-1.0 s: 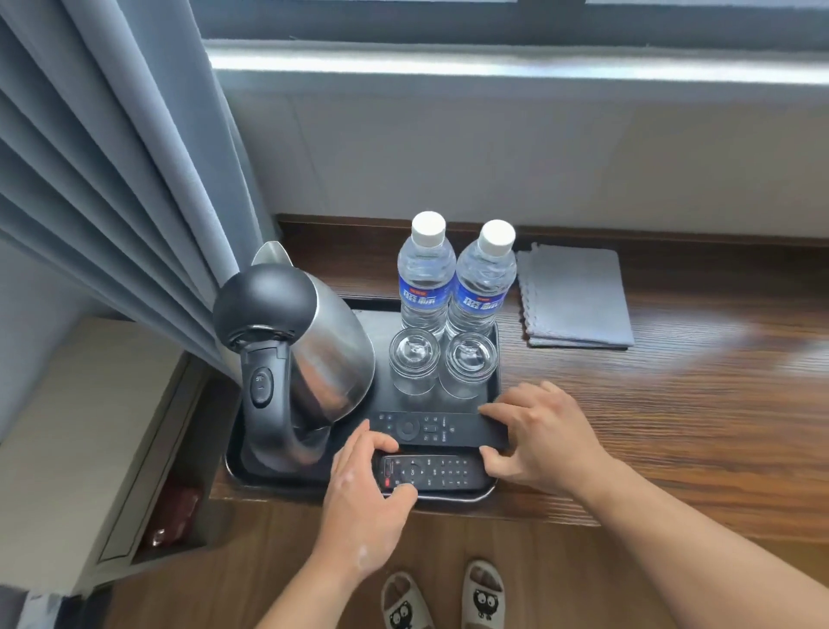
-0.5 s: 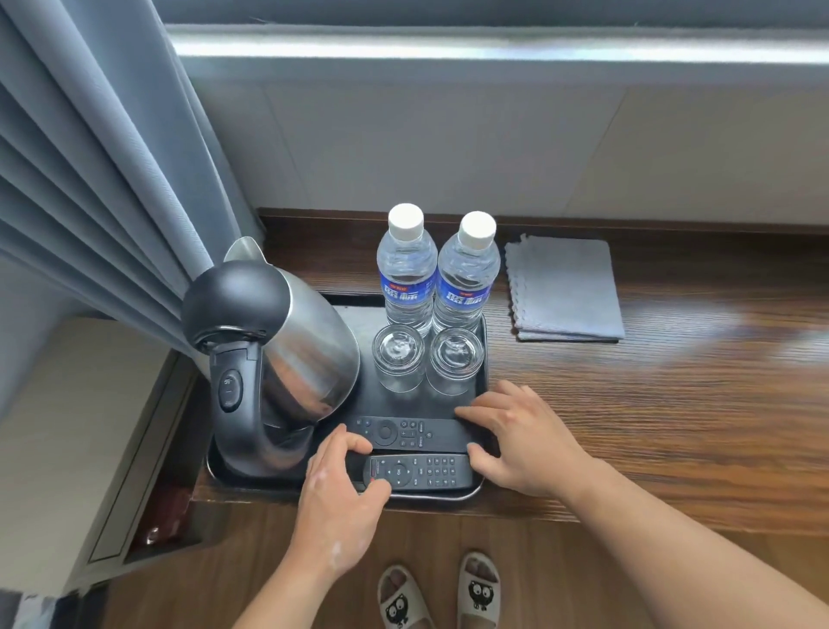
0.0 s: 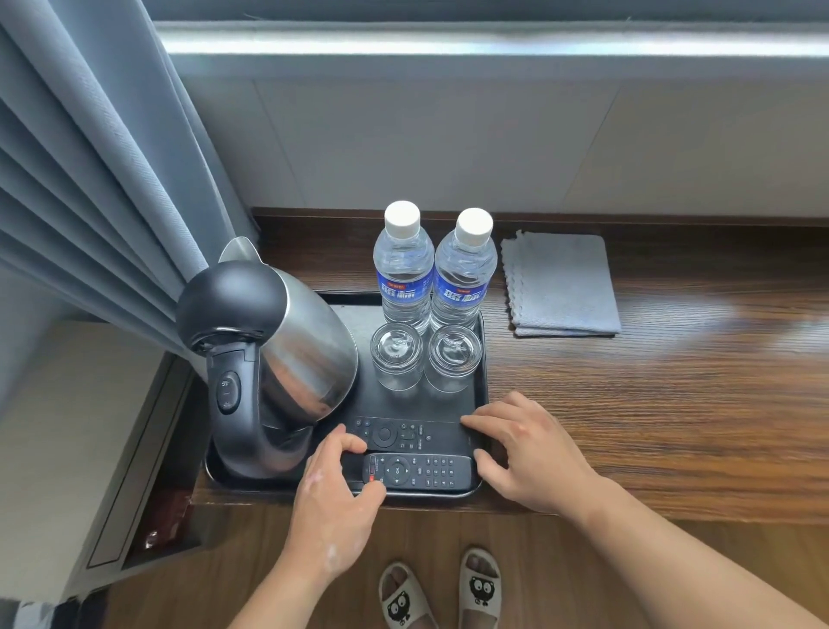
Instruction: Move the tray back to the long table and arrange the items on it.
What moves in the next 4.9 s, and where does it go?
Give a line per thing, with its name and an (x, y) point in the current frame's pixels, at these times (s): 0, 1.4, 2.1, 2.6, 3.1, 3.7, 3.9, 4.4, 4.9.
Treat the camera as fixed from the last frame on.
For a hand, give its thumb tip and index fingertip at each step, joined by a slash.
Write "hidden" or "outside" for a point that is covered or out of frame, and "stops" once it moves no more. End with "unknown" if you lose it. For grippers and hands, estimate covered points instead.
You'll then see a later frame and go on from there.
black serving tray: (350, 398) (350, 398) (350, 398) (350, 398) (350, 398) (347, 398) (350, 392) (365, 350) (369, 323)
short black remote with red button: (417, 472) (417, 472) (417, 472) (417, 472) (417, 472) (414, 470) (415, 466) (429, 413) (432, 383)
long slim black remote: (411, 436) (411, 436) (411, 436) (411, 436) (411, 436) (411, 435) (412, 430) (425, 382) (428, 353)
left hand: (375, 488)/(370, 454) (291, 497)/(213, 440) (263, 430)/(179, 343) (261, 411)/(182, 324) (242, 502)/(179, 404) (262, 491)/(204, 407) (264, 488)/(211, 405) (290, 433)/(232, 361) (299, 403)/(243, 336)
right hand: (477, 450)/(464, 421) (460, 499)/(464, 437) (398, 489)/(395, 413) (407, 492)/(403, 421) (441, 512)/(474, 419) (437, 502)/(480, 428) (438, 496)/(480, 425) (451, 437)/(486, 370) (454, 404)/(485, 343)

